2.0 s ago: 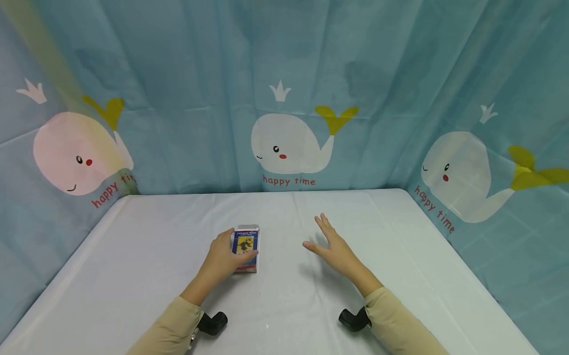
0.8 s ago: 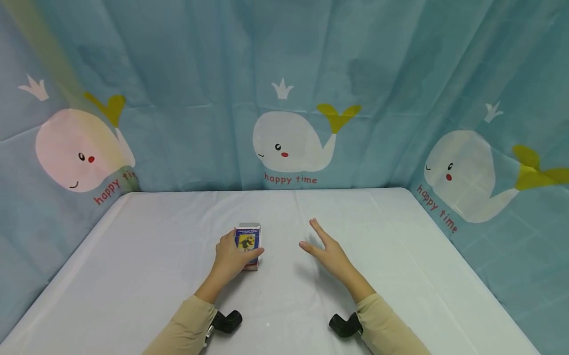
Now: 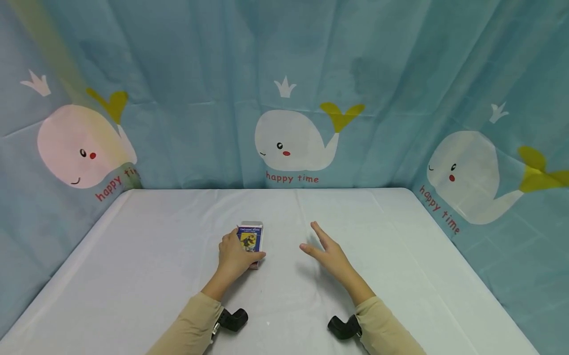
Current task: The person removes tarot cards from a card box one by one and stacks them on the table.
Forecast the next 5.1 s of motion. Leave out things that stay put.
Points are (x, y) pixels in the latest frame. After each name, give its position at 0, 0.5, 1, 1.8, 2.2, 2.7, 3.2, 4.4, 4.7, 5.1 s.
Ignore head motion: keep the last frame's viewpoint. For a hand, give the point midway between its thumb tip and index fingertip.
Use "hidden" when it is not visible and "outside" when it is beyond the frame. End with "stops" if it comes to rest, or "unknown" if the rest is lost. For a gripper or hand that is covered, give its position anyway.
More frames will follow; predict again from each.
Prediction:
blue tarot card box: (249, 246) (254, 244) (256, 243) (262, 238) stops
left hand: (242, 242) (245, 243) (247, 245) (255, 240) (258, 238) stops

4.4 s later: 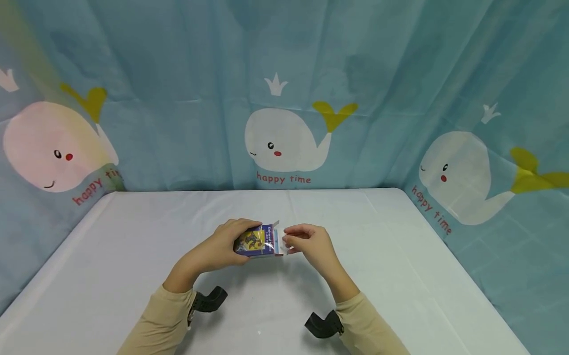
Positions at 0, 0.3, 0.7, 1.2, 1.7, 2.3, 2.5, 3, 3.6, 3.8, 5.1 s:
yellow and red tarot card: hidden hidden hidden hidden (282, 244) (281, 242) (282, 241) (283, 241) (282, 240) (282, 239) (280, 232)

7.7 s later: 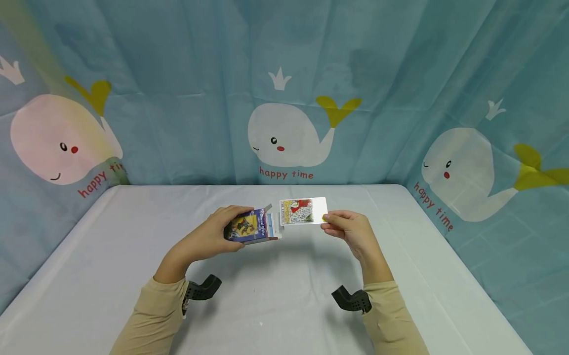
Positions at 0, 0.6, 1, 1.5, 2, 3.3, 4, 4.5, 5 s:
yellow and red tarot card: (303, 211) (312, 206) (318, 208) (319, 219) (316, 225) (318, 233) (314, 239) stops
right hand: (319, 218) (329, 214) (335, 213) (336, 215) (330, 216) (319, 215) (313, 222) stops

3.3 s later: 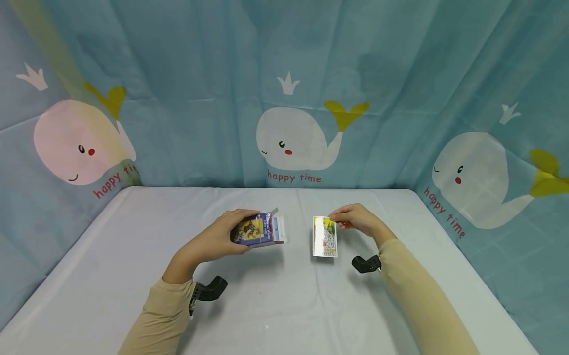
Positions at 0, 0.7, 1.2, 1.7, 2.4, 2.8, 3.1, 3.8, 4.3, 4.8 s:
yellow and red tarot card: (325, 237) (320, 243) (319, 243) (320, 244) (319, 246) (319, 245) (319, 245) (319, 244) (314, 253) (314, 253)
right hand: (326, 219) (320, 225) (317, 228) (317, 228) (317, 229) (317, 229) (317, 229) (317, 230) (317, 228) (308, 226)

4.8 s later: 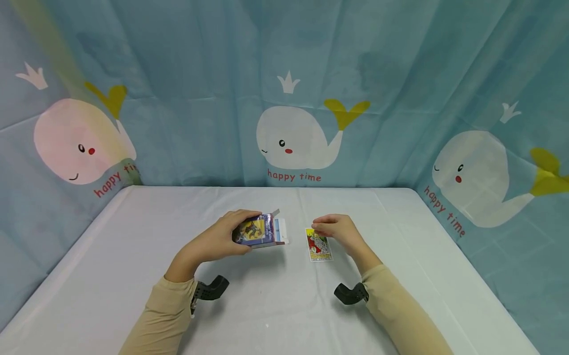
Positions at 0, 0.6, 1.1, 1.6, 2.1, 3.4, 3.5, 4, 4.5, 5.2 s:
right hand: (308, 225) (299, 231) (290, 233) (282, 233) (280, 231) (280, 230) (280, 230) (280, 231) (282, 229) (292, 225)

